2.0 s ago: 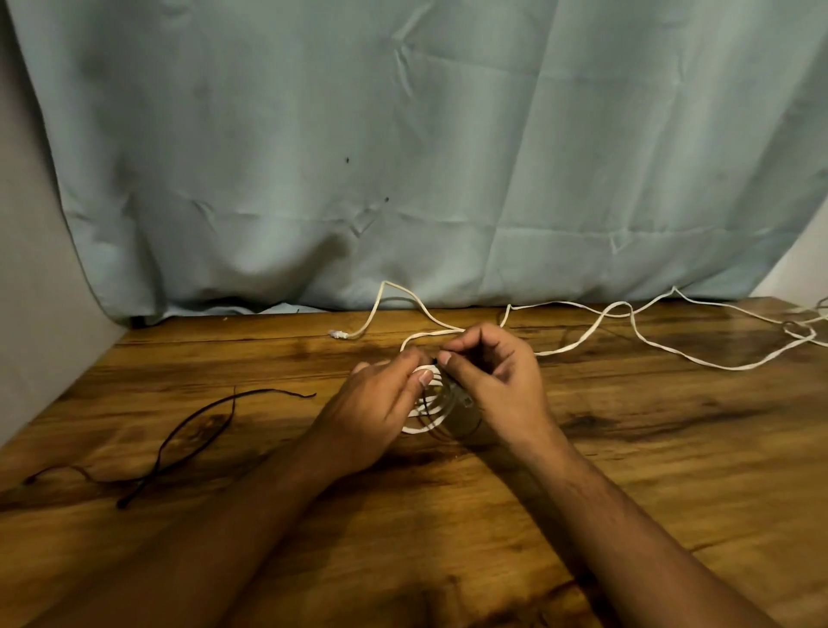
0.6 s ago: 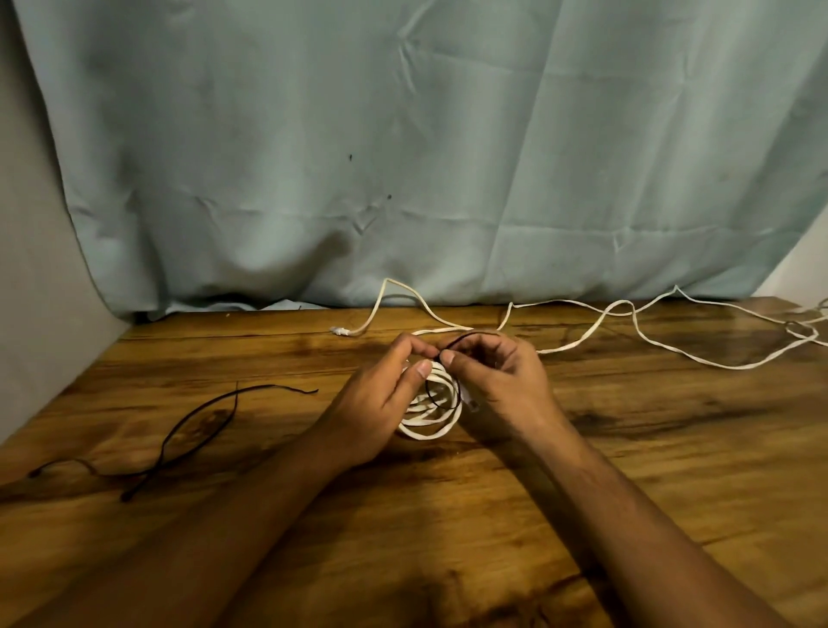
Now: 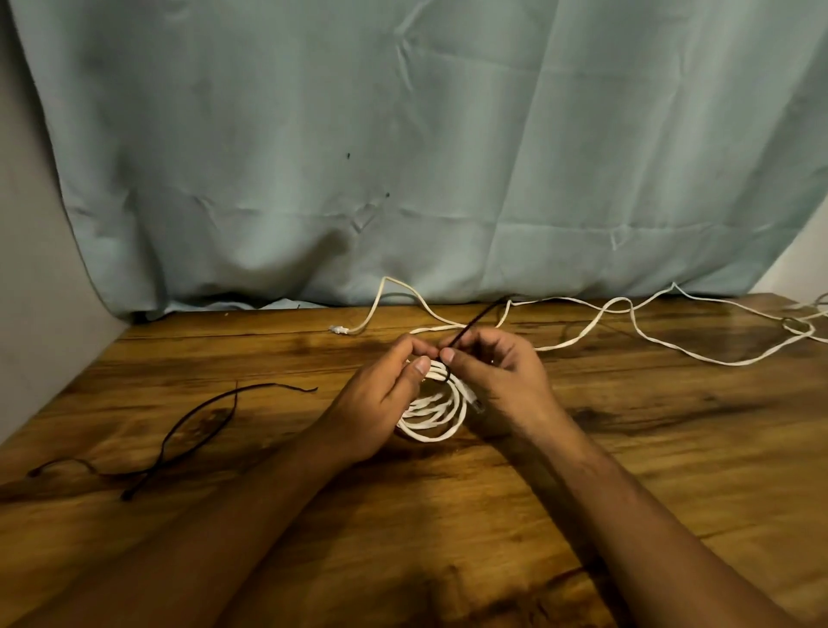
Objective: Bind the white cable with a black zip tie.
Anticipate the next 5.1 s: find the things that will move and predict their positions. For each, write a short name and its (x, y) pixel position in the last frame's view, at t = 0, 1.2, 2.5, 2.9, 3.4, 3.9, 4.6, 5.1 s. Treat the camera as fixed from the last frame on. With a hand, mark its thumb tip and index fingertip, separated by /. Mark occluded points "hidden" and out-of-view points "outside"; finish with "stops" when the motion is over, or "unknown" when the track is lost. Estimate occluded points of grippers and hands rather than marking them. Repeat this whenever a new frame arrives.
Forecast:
coiled white cable: (432, 404) (440, 407) (444, 410) (440, 408) (452, 415) (449, 419) (429, 400) (430, 401)
black zip tie: (452, 347) (455, 347) (456, 348) (452, 350) (464, 357) (458, 354) (429, 370) (429, 371)
left hand: (430, 358)/(442, 357) (433, 361)/(449, 365) (435, 365)/(434, 383) (429, 364)/(431, 382) (451, 377)/(457, 359) (453, 382)/(463, 368) (414, 350)/(431, 353) (412, 350)/(432, 354)
right hand: (442, 354)/(442, 348) (455, 342)/(453, 336) (458, 340)/(458, 337) (454, 346)/(456, 341) (457, 347)/(462, 353) (456, 369)/(456, 363) (436, 398)/(420, 385) (422, 385)/(420, 383)

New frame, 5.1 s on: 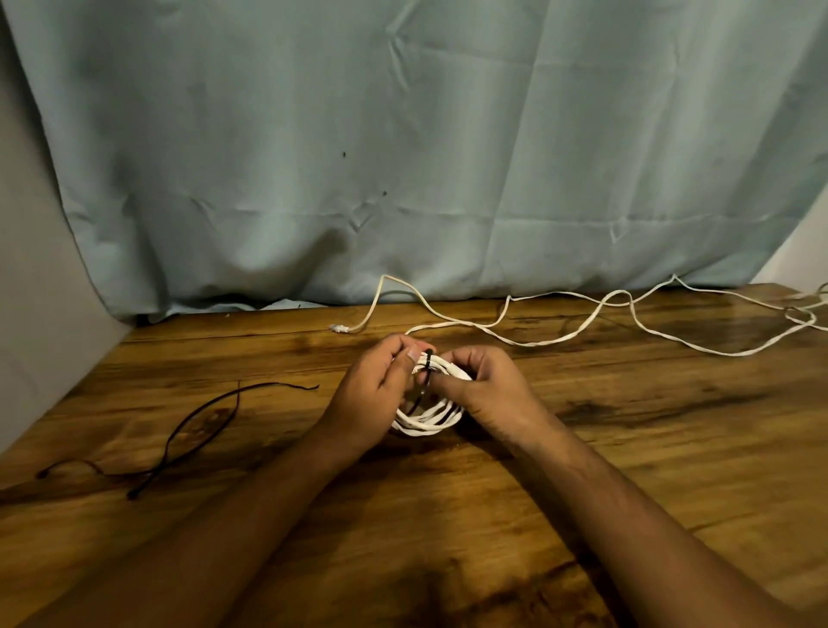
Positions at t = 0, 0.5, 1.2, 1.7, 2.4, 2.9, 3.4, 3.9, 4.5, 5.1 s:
coiled white cable: (430, 396) (433, 403) (457, 419) (454, 417) (430, 400) (426, 399) (441, 411) (458, 420) (430, 402) (423, 398)
black zip tie: (428, 366) (432, 365) (460, 380) (457, 376) (430, 367) (425, 361) (444, 367) (460, 379) (430, 368) (427, 359)
left hand: (411, 347)/(431, 350) (419, 351)/(430, 361) (448, 374)/(471, 367) (442, 375)/(454, 373) (418, 356)/(434, 360) (410, 352)/(428, 360) (432, 370)/(437, 371) (448, 377)/(463, 369) (416, 356)/(432, 363) (409, 350)/(421, 372)
right hand: (422, 380)/(419, 379) (434, 350)/(437, 355) (446, 377)/(446, 387) (447, 365)/(445, 373) (431, 398)/(418, 387) (426, 374)/(438, 353) (444, 352)/(445, 370) (453, 387)/(440, 387) (422, 396)/(415, 367) (419, 363)/(422, 347)

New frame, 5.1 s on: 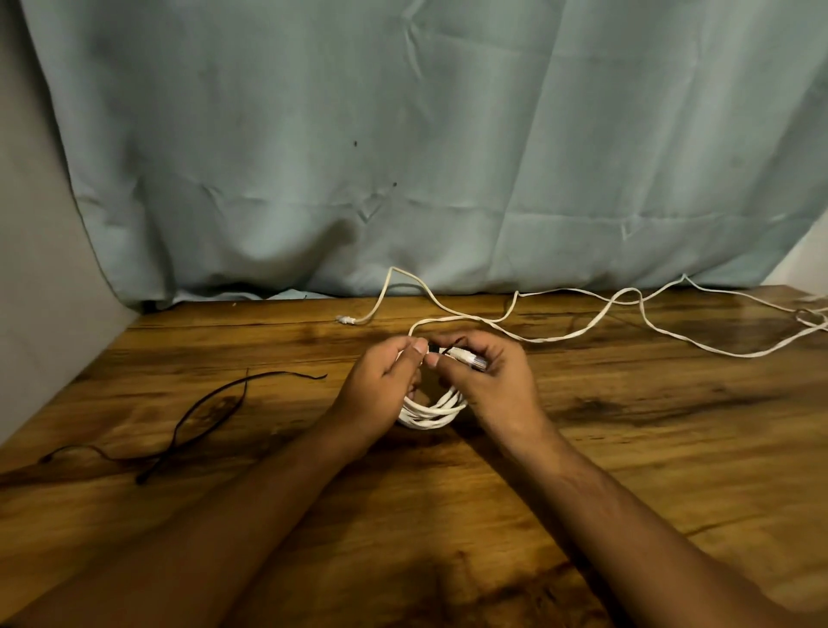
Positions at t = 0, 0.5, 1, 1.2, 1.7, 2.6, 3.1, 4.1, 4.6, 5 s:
left hand: (418, 343)/(429, 365) (437, 363)/(440, 353) (428, 360)/(422, 347) (426, 359)/(420, 347) (432, 370)/(430, 354) (429, 365)/(424, 365) (427, 363)/(421, 365) (428, 363)/(425, 364) stops
right hand: (428, 355)/(431, 340) (446, 347)/(442, 358) (459, 352)/(452, 341) (448, 365)/(444, 349) (449, 358)/(448, 355) (444, 354)/(450, 346) (448, 364)/(444, 357) (447, 367)/(444, 366) (453, 363)/(441, 348) (445, 356)/(443, 342)

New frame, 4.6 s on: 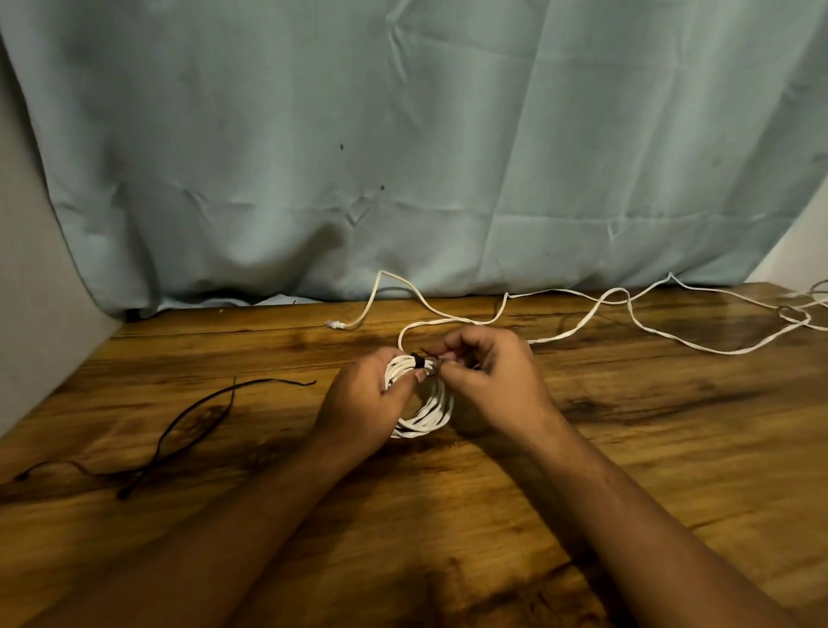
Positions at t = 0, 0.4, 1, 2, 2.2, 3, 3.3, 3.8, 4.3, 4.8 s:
right hand: (443, 367)/(431, 352) (435, 360)/(433, 346) (448, 368)/(439, 365) (440, 374)/(446, 361) (443, 370)/(445, 360) (446, 367)/(444, 357) (442, 367)/(440, 359) (440, 363)/(440, 358) (449, 371)/(450, 359) (433, 369)/(435, 361)

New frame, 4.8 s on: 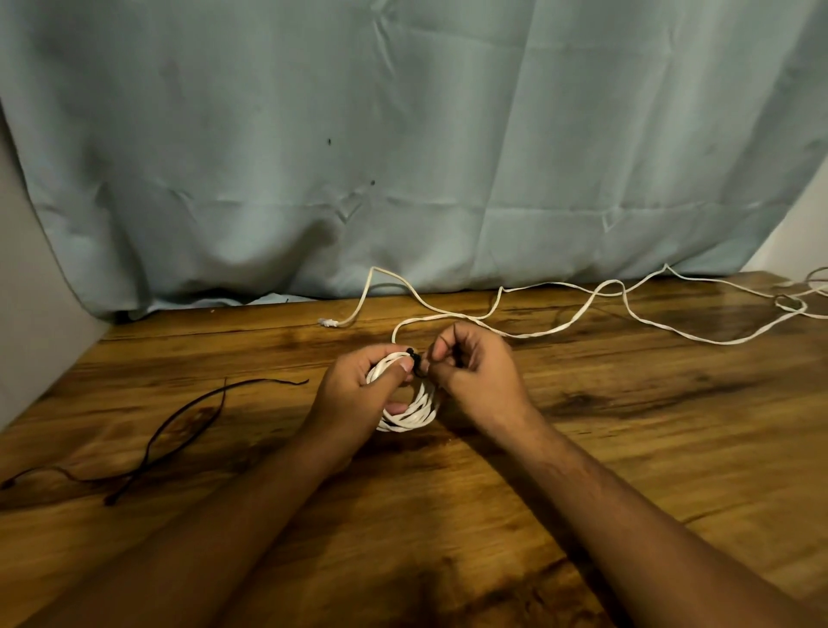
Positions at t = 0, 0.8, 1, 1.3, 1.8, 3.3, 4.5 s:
coiled white cable: (404, 394) (405, 394) (404, 393) (409, 395) (407, 394) (393, 415) (399, 411)
black zip tie: (415, 360) (410, 358) (409, 357) (411, 357) (410, 357) (396, 375) (403, 366)
left hand: (404, 359)/(414, 351) (398, 357)/(413, 355) (397, 357)/(412, 356) (400, 360)/(416, 355) (402, 358)/(401, 349) (378, 344)/(382, 349) (402, 350)/(406, 354)
right hand: (425, 366)/(427, 358) (419, 363)/(424, 356) (423, 363)/(422, 355) (419, 360)/(423, 356) (419, 362)/(421, 356) (403, 389)/(397, 368) (400, 375)/(401, 359)

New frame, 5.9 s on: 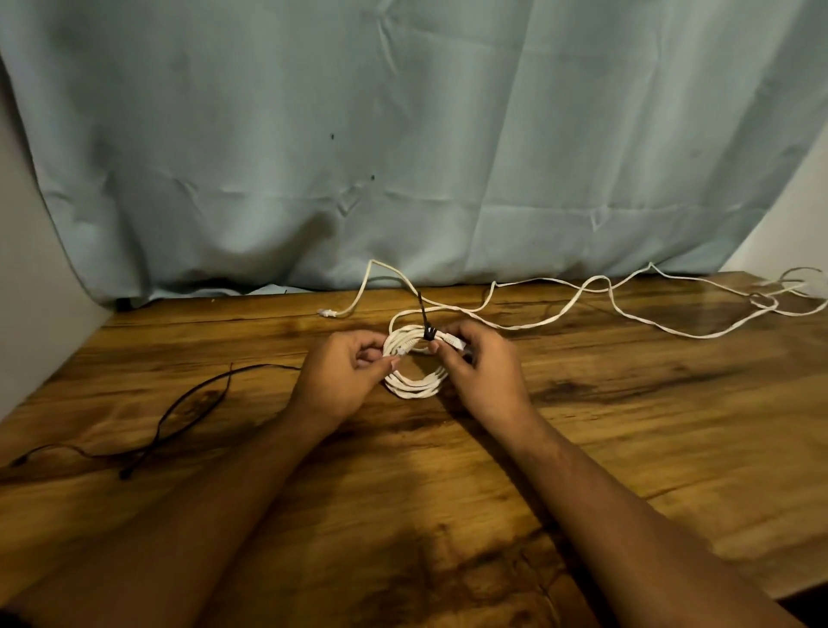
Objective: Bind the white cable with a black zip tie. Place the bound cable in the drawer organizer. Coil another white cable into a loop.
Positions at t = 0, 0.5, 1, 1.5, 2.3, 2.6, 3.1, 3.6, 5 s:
coiled white cable: (417, 363) (433, 373) (523, 390) outside hidden hidden hidden hidden hidden
black zip tie: (428, 330) (450, 341) (540, 355) outside hidden hidden hidden hidden hidden
long loose white cable: (595, 278) (595, 278) (595, 278) (595, 278) (595, 278) (595, 278) (595, 278) (595, 278) (566, 385)
left hand: (399, 358)/(400, 342) (399, 375)/(410, 349) (486, 397)/(489, 367) outside outside outside outside (698, 415)/(666, 418) (412, 317)/(427, 325)
right hand: (433, 339)/(433, 333) (462, 360)/(451, 346) (549, 373)/(543, 364) outside outside outside outside (729, 447)/(738, 440) (441, 320)/(445, 320)

